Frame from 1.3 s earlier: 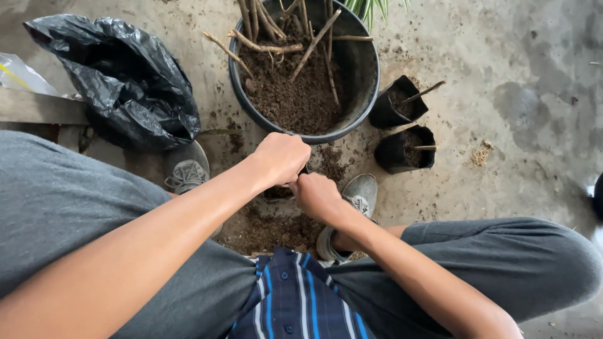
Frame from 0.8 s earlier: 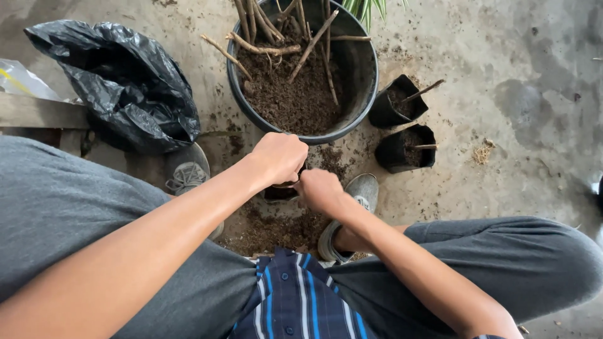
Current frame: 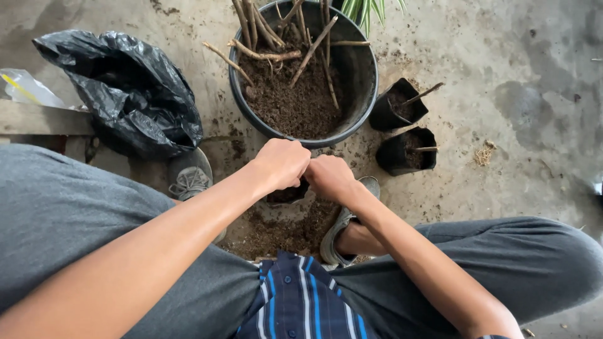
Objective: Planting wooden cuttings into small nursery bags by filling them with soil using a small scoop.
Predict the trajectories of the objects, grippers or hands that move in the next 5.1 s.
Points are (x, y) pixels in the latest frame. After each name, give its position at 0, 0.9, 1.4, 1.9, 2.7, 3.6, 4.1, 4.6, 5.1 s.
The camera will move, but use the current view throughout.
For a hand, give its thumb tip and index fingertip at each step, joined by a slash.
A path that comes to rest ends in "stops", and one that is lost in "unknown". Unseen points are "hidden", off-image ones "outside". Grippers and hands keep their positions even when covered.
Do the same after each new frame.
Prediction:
small pink scoop: hidden (304, 179) (300, 186) (295, 188) (334, 129) (323, 134) stops
small black nursery bag: (286, 193) (286, 193) (286, 193) (286, 193) (286, 193) (284, 180) (284, 183) stops
left hand: (293, 183)/(290, 181) (295, 182)/(293, 177) (298, 180)/(290, 178) (297, 182)/(291, 177) (257, 168)/(250, 145) (260, 163)/(254, 176) (254, 158)/(253, 172) (264, 149)/(260, 144) (277, 172)/(270, 166)
right hand: (311, 184)/(316, 180) (309, 185)/(314, 187) (303, 192)/(310, 191) (306, 200)/(310, 197) (354, 148)/(349, 140) (304, 147)/(301, 155) (314, 160)/(303, 167) (304, 167)/(302, 169) (306, 191)/(307, 185)

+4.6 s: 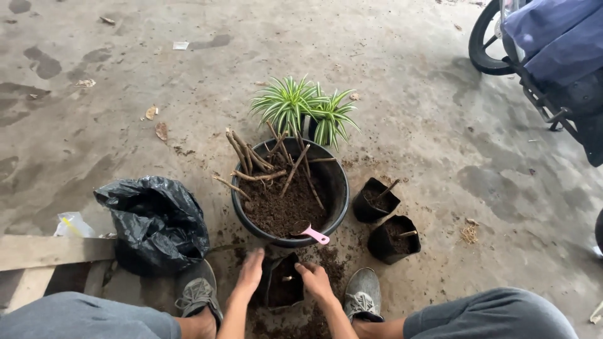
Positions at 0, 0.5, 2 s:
left hand: (261, 251)/(259, 248) (275, 272)/(269, 267) (267, 272)/(268, 275)
right hand: (297, 263)/(297, 266) (304, 288)/(305, 282) (310, 287)/(316, 282)

